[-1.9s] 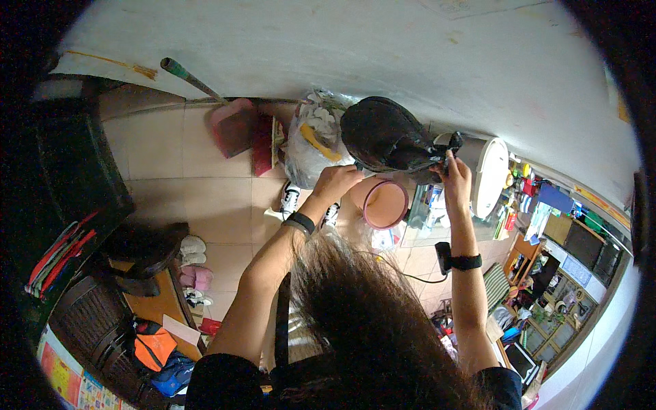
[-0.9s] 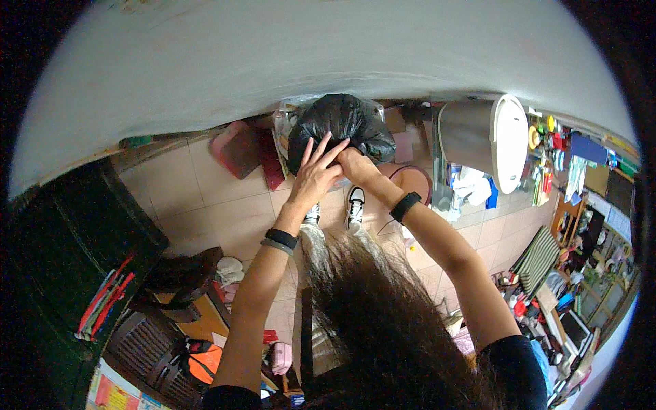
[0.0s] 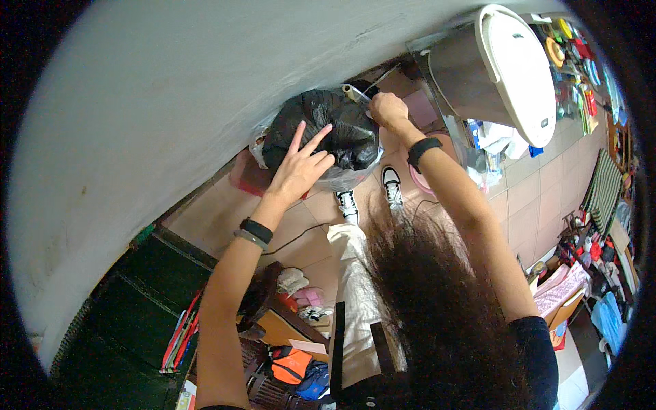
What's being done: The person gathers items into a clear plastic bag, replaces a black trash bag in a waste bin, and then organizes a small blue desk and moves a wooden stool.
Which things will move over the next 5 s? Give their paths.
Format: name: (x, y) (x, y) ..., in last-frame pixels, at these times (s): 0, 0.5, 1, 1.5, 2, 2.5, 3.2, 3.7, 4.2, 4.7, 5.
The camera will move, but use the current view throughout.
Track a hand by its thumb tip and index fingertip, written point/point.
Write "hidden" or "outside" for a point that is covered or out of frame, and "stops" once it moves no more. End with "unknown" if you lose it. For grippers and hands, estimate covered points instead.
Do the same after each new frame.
full black trash bag: (323, 125) (326, 117) (332, 125) (351, 117) (341, 109) (343, 110) (346, 127) stops
large clear plastic sack of rubbish: (338, 176) (351, 166) (288, 145) (340, 171) (337, 166) (333, 169) (332, 158) stops
left hand: (326, 164)/(322, 162) (360, 147)/(354, 144) (371, 144)/(369, 135) (359, 153)/(372, 130) (364, 129)/(373, 120) (363, 149)/(365, 142) (317, 168)/(319, 143) (288, 148)/(277, 145) (262, 167)/(264, 163) (447, 260)/(440, 265) (535, 272)/(535, 274)
right hand: (372, 104)/(377, 106) (382, 124)/(386, 130) (377, 129)/(379, 131) (398, 125)/(394, 126) (390, 116)/(389, 118) (389, 122)/(390, 122) (402, 139)/(399, 128) (385, 201)/(381, 195) (462, 268)/(461, 270) (486, 303)/(480, 310) (514, 304)/(508, 307)

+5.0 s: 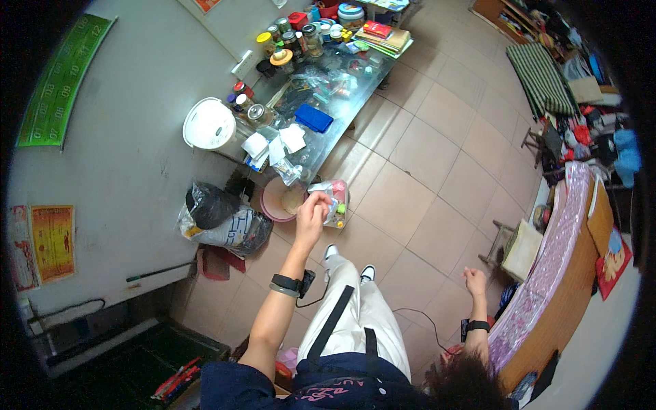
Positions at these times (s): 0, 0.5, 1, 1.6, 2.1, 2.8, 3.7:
empty black bin liner: hidden hidden hidden hidden (316, 100) (410, 120) (439, 103)
left hand: (320, 205)/(327, 207) (356, 169)/(361, 186) (344, 162)/(352, 175) (331, 144)/(340, 150) (327, 143)/(334, 150) (263, 22)/(250, 34) (450, 107)/(397, 70)
right hand: (465, 268)/(464, 276) (430, 177)/(423, 173) (374, 129)/(363, 121) (308, 108)/(304, 103) (317, 102)/(318, 100) (401, 108)/(398, 109) (426, 86)/(430, 97)

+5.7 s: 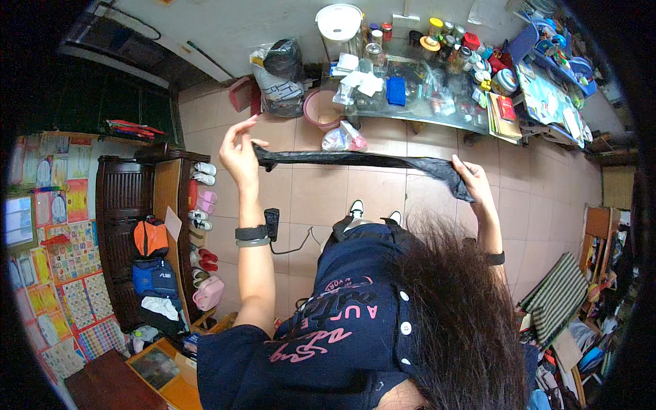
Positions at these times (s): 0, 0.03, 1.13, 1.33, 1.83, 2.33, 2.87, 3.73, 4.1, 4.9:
empty black bin liner: (364, 160) (363, 157) (422, 174) (438, 177) (439, 166) (439, 164) (421, 166) (411, 171) (420, 123) (402, 182)
left hand: (246, 131)/(250, 124) (250, 128)/(254, 122) (414, 181)/(406, 163) (420, 169)/(416, 162) (426, 149)/(420, 148) (410, 182)/(414, 158) (374, 164)/(403, 158) (338, 156)/(344, 148) (349, 92)/(361, 89) (362, 172)/(361, 166)
right hand: (450, 164)/(444, 172) (451, 166)/(447, 178) (445, 150)/(443, 162) (454, 153)/(451, 161) (474, 160)/(475, 168) (472, 139)/(466, 148) (452, 184)/(456, 180) (480, 204)/(483, 193) (498, 145)/(490, 139) (451, 189)/(447, 190)

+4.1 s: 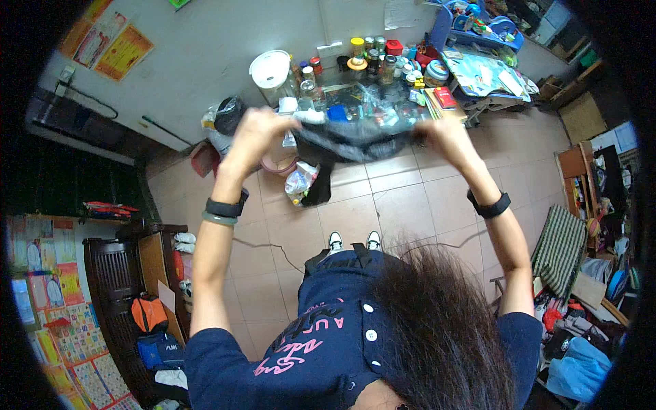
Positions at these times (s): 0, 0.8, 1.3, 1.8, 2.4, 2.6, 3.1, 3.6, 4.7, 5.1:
empty black bin liner: (351, 143) (359, 203) (365, 190) (376, 119) (370, 78) (357, 222) (352, 217) (334, 222) (269, 181) (274, 170)
left hand: (282, 138)/(291, 132) (319, 205)/(317, 200) (313, 199)/(317, 197) (313, 184)/(320, 178) (293, 156)/(295, 145) (317, 238)/(318, 232) (308, 231)/(310, 226) (306, 226)/(301, 226) (222, 190)/(229, 177) (227, 177)/(235, 172)
right hand: (430, 135)/(420, 133) (406, 193)/(404, 195) (406, 210)/(409, 201) (431, 174)/(426, 164) (436, 150)/(426, 141) (403, 237)/(397, 238) (407, 205)/(396, 203) (373, 229)/(359, 225) (282, 189)/(285, 185) (278, 188)/(283, 184)

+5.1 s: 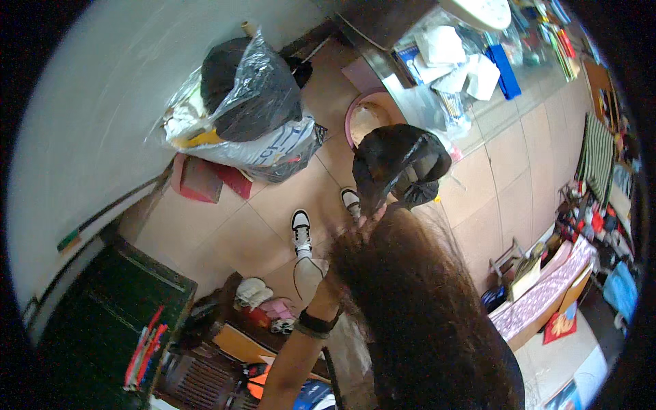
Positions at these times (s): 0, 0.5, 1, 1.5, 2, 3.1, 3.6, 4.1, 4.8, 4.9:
empty black bin liner: (398, 164) (375, 230) (364, 257) (343, 227) (349, 230) (352, 232) (350, 227) (354, 231) stops
pink waste bin: (373, 119) (372, 194) (370, 230) (376, 233) (376, 233) (376, 233) (376, 233) (369, 237) (363, 231) (364, 232)
left hand: (369, 252)/(372, 228) (343, 288)/(351, 266) (319, 315)/(350, 289) (319, 249)/(319, 238) (317, 250)/(318, 219) (323, 202)/(326, 199) (320, 196)/(325, 189) (335, 224)/(329, 209) (326, 227)/(325, 210) (326, 228)/(326, 212)
right hand: (379, 171)/(380, 160) (359, 237)/(361, 226) (344, 252)/(347, 249) (345, 215)/(351, 209) (358, 250)/(359, 241) (399, 225)/(401, 225) (394, 212)/(394, 213) (350, 239)/(358, 218) (343, 217)/(347, 214) (353, 217)/(358, 219)

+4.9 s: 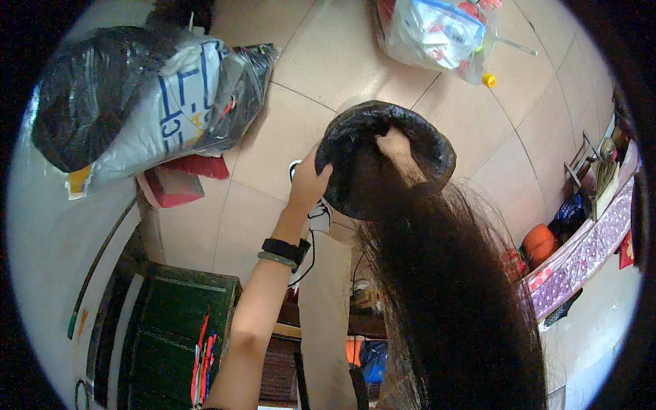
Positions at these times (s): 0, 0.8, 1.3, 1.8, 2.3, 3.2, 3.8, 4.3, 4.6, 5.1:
empty black bin liner: (383, 158) (371, 128) (367, 127) (377, 129) (369, 129) (326, 35) (358, 9) (358, 9) (358, 9) hidden
pink waste bin: (383, 160) (382, 131) (376, 129) (385, 132) (373, 131) (327, 34) (357, 15) (357, 15) (357, 15) hidden
left hand: (332, 166)/(324, 143) (311, 148)/(307, 140) (316, 149)/(313, 146) (317, 145)/(326, 141) (292, 147)/(324, 140) (296, 78)/(308, 76) (152, 322)/(182, 328) unknown
right hand: (376, 135)/(384, 135) (420, 142)/(448, 135) (430, 143)/(420, 142) (423, 164)/(419, 161) (416, 171)/(408, 167) (455, 176)/(448, 171) (539, 270)/(533, 278) unknown

